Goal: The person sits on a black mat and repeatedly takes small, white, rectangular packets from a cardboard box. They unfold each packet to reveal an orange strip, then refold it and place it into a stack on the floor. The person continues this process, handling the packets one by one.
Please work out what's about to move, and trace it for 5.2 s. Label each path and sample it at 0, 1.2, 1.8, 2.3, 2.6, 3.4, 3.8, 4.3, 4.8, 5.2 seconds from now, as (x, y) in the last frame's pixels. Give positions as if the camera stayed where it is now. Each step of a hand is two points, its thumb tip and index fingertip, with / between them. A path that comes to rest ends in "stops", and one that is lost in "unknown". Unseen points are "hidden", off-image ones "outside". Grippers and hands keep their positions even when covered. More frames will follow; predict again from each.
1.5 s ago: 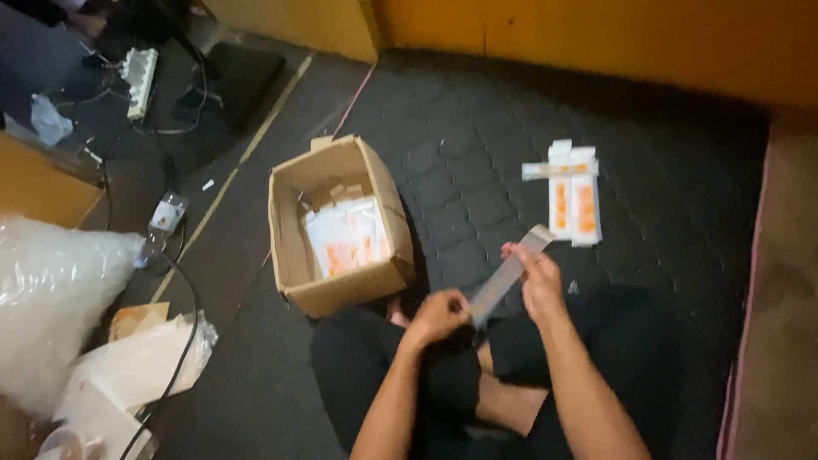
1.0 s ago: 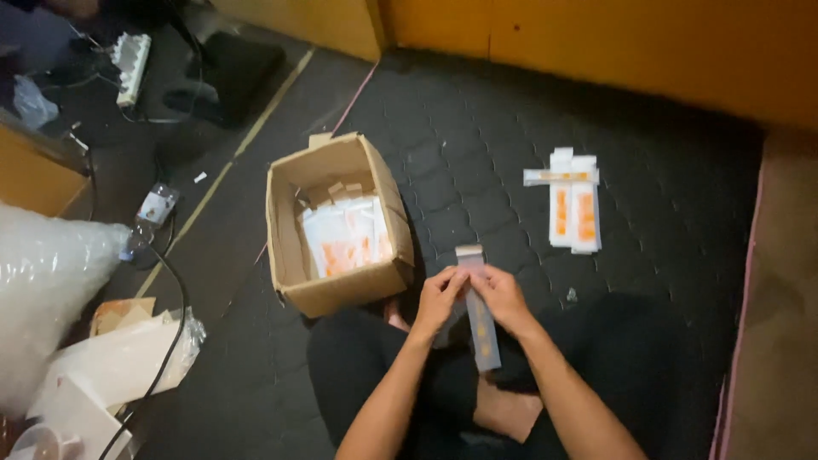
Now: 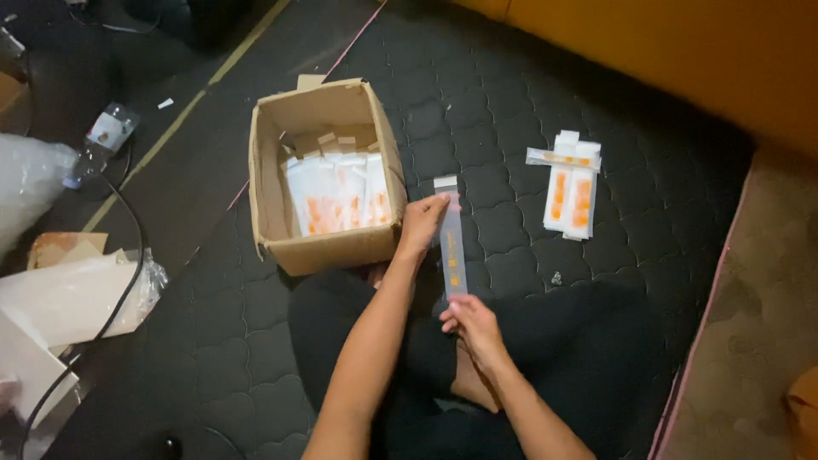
translucent packet with orange print: (451, 245) (461, 256) (459, 258) (464, 273) (478, 248) (452, 243) (460, 250) (459, 251) (462, 246) (486, 220)
left hand: (449, 198)/(450, 197) (461, 211)/(464, 214) (459, 212)/(462, 214) (483, 238)/(485, 238) (490, 232)/(484, 210) (446, 204)/(452, 199) (455, 209)/(459, 206) (452, 207)/(456, 205) (455, 212)/(459, 218) (470, 208)/(470, 202)
right hand: (453, 304)/(449, 297) (465, 314)/(463, 309) (462, 315)/(459, 313) (498, 246)/(482, 246) (472, 247)/(482, 244) (454, 291)/(453, 285) (463, 313)/(464, 305) (465, 312)/(465, 304) (473, 306)/(467, 304) (507, 273)/(500, 271)

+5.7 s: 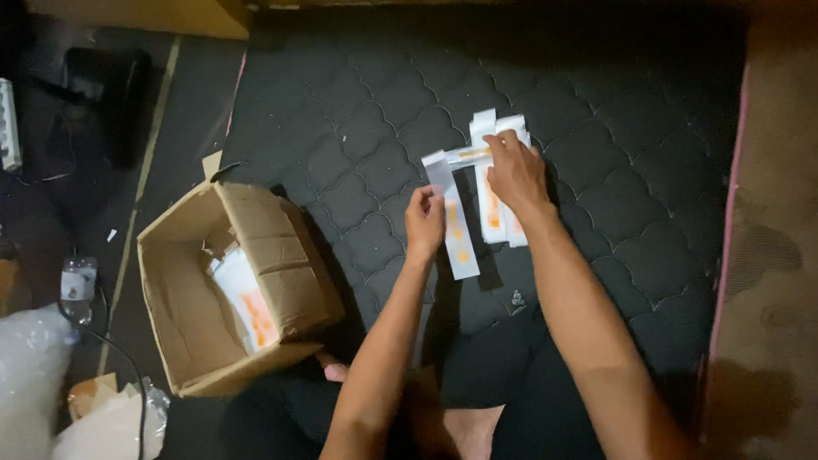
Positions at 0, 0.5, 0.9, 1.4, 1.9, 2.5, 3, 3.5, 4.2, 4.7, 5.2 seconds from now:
translucent packet with orange print: (452, 217) (459, 219) (490, 196) (490, 192) (501, 174) stops
translucent packet with orange print: hidden hidden hidden hidden hidden hidden hidden (200, 263) (407, 285) (433, 295) (420, 286)
narrow bundle of clear packets: (483, 153) (491, 145) (499, 145) (498, 143) (504, 138) (526, 113) stops
left hand: (438, 197)/(438, 188) (446, 199)/(447, 196) (473, 180)/(467, 178) (477, 175)/(469, 165) (474, 168)/(464, 165) (186, 245)/(191, 239) (248, 245)/(252, 233) (162, 264)/(159, 251) (354, 296)/(355, 289) (386, 300)/(387, 295) (369, 302)/(369, 297)
right hand: (494, 168)/(487, 138) (496, 153)/(488, 134) (502, 156)/(502, 152) (504, 149)/(501, 149) (497, 145)/(497, 140) (229, 275)/(217, 267) (289, 234)/(315, 214) (216, 267)/(212, 264) (430, 319)/(421, 305) (415, 291)/(422, 302) (482, 265)/(482, 261)

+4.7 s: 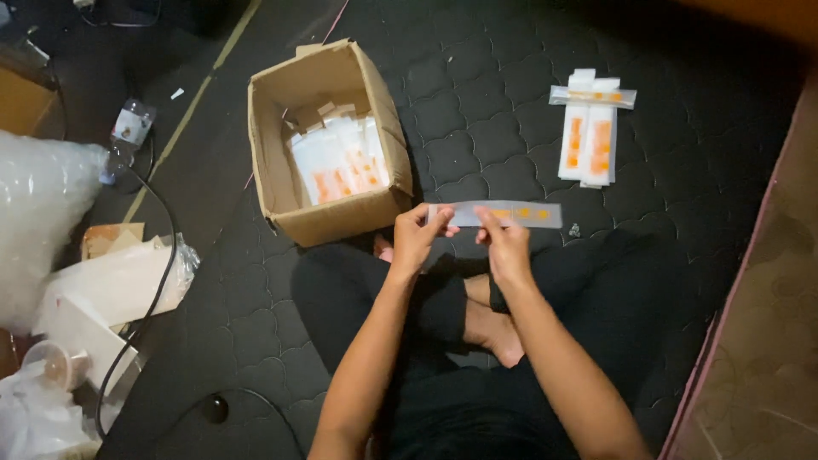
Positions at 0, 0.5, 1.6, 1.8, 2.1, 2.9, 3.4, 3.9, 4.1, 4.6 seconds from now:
translucent packet with orange print: (493, 215) (477, 212) (503, 219) (504, 220) (473, 222) (473, 238) (473, 240) (474, 239) (488, 237) (519, 212)
left hand: (450, 212)/(450, 210) (430, 215)/(430, 213) (454, 247)/(458, 242) (473, 257)/(473, 243) (479, 198)/(484, 192) (472, 174)/(477, 188) (473, 176)/(477, 182) (472, 176)/(478, 181) (463, 179)/(468, 180) (443, 222)/(445, 218)
right hand: (479, 207)/(480, 221) (537, 203)/(535, 203) (552, 187)/(545, 184) (521, 186)/(519, 191) (481, 206)/(475, 208) (474, 283)/(472, 283) (476, 283)/(472, 283) (478, 284)/(474, 284) (510, 280)/(510, 276) (561, 217)/(560, 217)

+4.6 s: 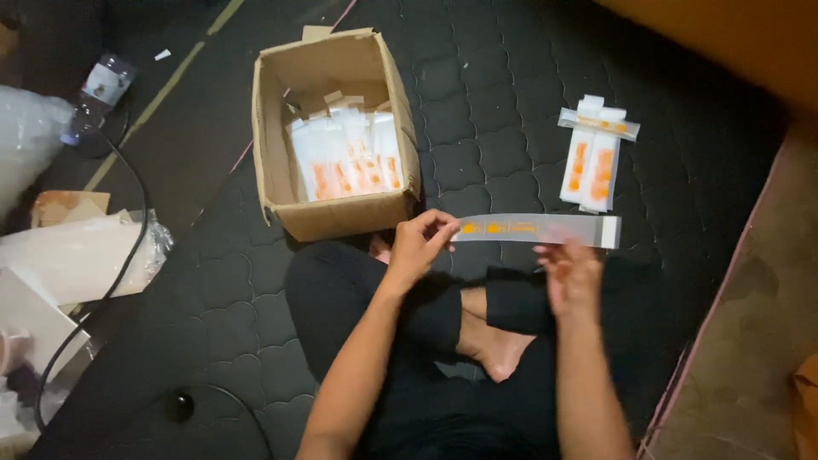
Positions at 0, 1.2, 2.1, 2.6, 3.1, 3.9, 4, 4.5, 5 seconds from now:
translucent packet with orange print: (534, 229) (511, 217) (511, 218) (498, 242) (490, 237) (486, 238) (487, 238) (483, 242) (512, 225)
left hand: (456, 229)/(458, 225) (448, 221)/(448, 222) (445, 226)/(448, 226) (501, 232)/(499, 217) (495, 174)/(503, 186) (498, 184)/(495, 201) (499, 183)/(497, 199) (497, 185)/(493, 199) (497, 260)/(500, 259)
right hand: (567, 237)/(566, 237) (551, 211)/(548, 216) (549, 209)/(545, 210) (498, 223)/(498, 231) (490, 259)/(481, 257) (484, 292)/(479, 302) (484, 294)/(479, 299) (479, 304)/(482, 313) (540, 199)/(504, 206)

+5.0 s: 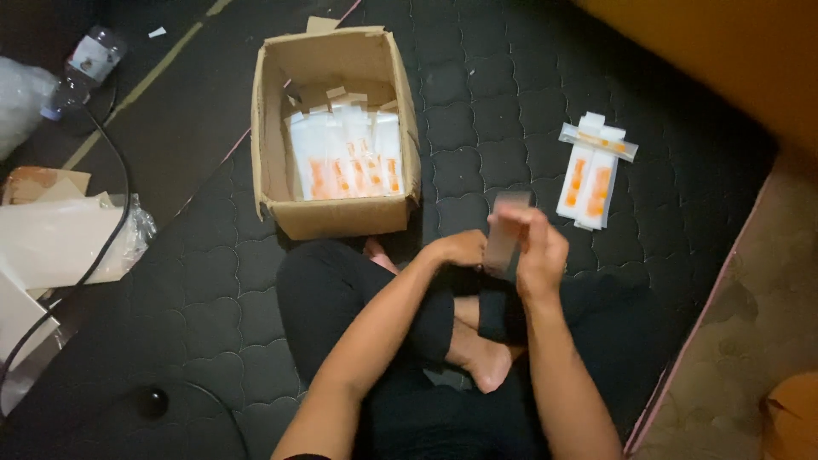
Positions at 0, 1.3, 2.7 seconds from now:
translucent packet with orange print: (505, 234) (476, 250) (529, 251)
left hand: (485, 266)/(489, 266) (487, 190)/(489, 195) (463, 228)/(468, 224)
right hand: (538, 211)/(501, 215) (480, 303)/(464, 304) (567, 272)/(602, 259)

